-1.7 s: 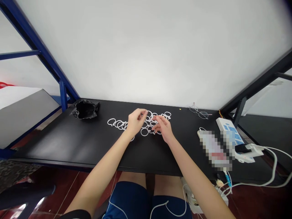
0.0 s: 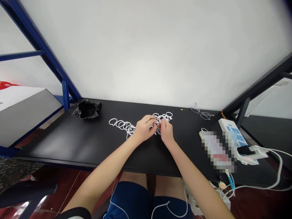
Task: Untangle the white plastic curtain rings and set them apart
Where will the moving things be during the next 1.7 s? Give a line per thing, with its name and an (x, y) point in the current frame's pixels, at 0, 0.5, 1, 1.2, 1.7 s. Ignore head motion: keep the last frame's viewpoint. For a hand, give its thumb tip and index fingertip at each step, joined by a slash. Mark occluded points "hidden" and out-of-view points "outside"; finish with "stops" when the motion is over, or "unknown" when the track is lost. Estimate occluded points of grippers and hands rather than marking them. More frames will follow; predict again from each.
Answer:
white plastic curtain ring: (157, 122) (158, 124) (151, 123) hidden hidden
left hand: (154, 122)/(158, 122) (156, 124)/(158, 124) (149, 121)/(150, 120) (138, 118)/(140, 116) (132, 133)/(139, 124)
right hand: (162, 120)/(160, 128) (158, 120)/(161, 122) (157, 120)/(160, 120) stops

